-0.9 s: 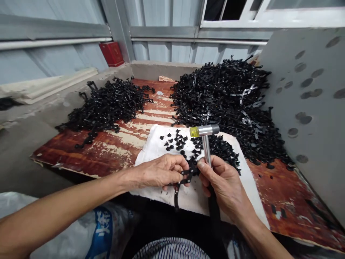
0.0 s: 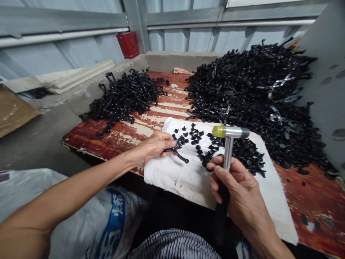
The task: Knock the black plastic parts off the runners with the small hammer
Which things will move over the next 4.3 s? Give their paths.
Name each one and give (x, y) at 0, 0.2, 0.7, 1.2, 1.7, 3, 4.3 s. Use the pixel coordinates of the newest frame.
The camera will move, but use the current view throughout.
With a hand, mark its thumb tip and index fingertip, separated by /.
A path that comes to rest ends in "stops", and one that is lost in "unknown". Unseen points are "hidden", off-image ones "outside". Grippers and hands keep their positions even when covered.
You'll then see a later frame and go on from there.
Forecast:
small hammer with yellow tip: (227, 163) (230, 168) (228, 168) (228, 167) (216, 164) (203, 134) (226, 164)
black plastic branched runner: (176, 150) (175, 148) (175, 150) (175, 149) (175, 149) (174, 150) (172, 141)
left hand: (178, 145)/(175, 149) (176, 143)/(174, 146) (175, 143)/(174, 147) (177, 143)/(176, 147) (175, 143)/(175, 146) (174, 145)/(175, 147) (179, 139)/(177, 139)
right hand: (212, 164)/(212, 162) (215, 169)/(216, 168) (215, 169)/(216, 168) (214, 169)/(215, 167) (212, 169)/(207, 162) (208, 157)/(195, 138) (215, 165)/(215, 174)

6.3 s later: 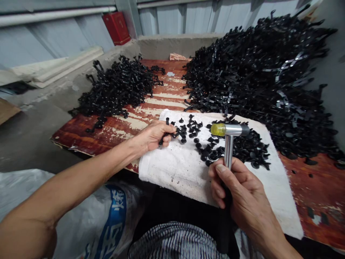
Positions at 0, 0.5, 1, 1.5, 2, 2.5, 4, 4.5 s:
small hammer with yellow tip: (228, 159) (216, 155) (202, 134) (219, 124) (207, 127) (232, 147) (245, 167) (225, 141)
black plastic branched runner: (168, 132) (168, 132) (168, 132) (169, 133) (168, 134) (180, 150) (182, 147) (181, 146)
left hand: (175, 132)/(174, 130) (175, 133)/(173, 128) (174, 133)/(173, 129) (175, 133)/(172, 129) (175, 133)/(172, 130) (181, 137)/(176, 140) (187, 138)/(178, 144) (186, 137)/(178, 142)
right hand: (215, 162)/(215, 169) (217, 161)/(210, 150) (216, 146)/(200, 126) (218, 141)/(204, 119) (214, 144)/(200, 123) (233, 154)/(227, 134) (247, 176)/(239, 154) (232, 154)/(217, 129)

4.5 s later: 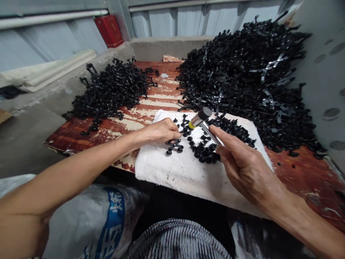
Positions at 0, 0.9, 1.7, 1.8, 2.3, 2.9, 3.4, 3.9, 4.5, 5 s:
small hammer with yellow tip: (213, 137) (197, 131) (217, 144) (214, 148) (221, 154) (230, 159) (230, 159) (227, 157) (234, 134) (209, 136)
black plastic branched runner: (175, 145) (172, 144) (182, 147) (180, 151) (183, 145) (184, 149) (185, 147) (183, 145) stops
left hand: (179, 136)/(172, 141) (178, 137)/(170, 140) (177, 138)/(165, 147) (175, 140)/(162, 152) (183, 141)/(177, 149) (185, 143)/(176, 151) (187, 141)/(177, 148) (185, 143)/(174, 146) stops
right hand: (220, 149)/(207, 127) (218, 146)/(200, 125) (201, 145)/(207, 155) (201, 148)/(208, 158) (211, 157)/(211, 167) (221, 161)/(222, 173) (221, 161)/(221, 171) (223, 161)/(215, 162) (234, 149)/(220, 121) (226, 150)/(209, 129)

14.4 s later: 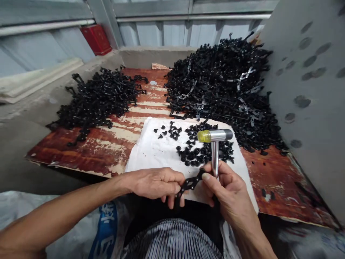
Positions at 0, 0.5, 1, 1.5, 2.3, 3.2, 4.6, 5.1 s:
small hammer with yellow tip: (215, 167) (210, 163) (224, 163) (219, 162) (216, 165) (216, 164) (193, 149) (174, 143)
black plastic branched runner: (190, 183) (173, 169) (161, 151) (156, 156) (162, 146) (156, 153) hidden (154, 151)
left hand: (188, 193)/(183, 200) (182, 164)/(176, 172) (168, 147)/(169, 152) (164, 151)/(158, 160) (169, 141)/(162, 147) (160, 149)/(156, 155) unknown
right hand: (201, 170)/(204, 172) (198, 163)/(198, 161) (211, 162)/(214, 161) (208, 164)/(209, 162) (204, 167)/(206, 165) (205, 167)/(206, 165) (195, 164)/(185, 140) (190, 158)/(175, 139)

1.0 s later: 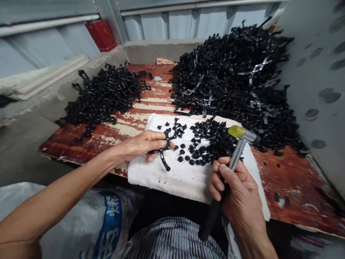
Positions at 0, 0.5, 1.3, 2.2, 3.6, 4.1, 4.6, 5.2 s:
small hammer with yellow tip: (233, 163) (227, 162) (224, 165) (223, 164) (198, 147) (178, 141) (179, 138) (189, 145)
black plastic branched runner: (164, 149) (159, 153) (166, 143) (160, 151) hidden (158, 149) (157, 149) (169, 157)
left hand: (172, 144)/(173, 149) (167, 148)/(161, 157) (173, 139)/(165, 144) (163, 146)/(160, 153) unknown
right hand: (219, 162)/(221, 161) (215, 164)/(215, 162) (211, 166)/(212, 165) (211, 167)/(212, 165) (200, 163)/(190, 138) (195, 157)/(179, 136) (194, 154)/(182, 136) (178, 152)/(187, 154)

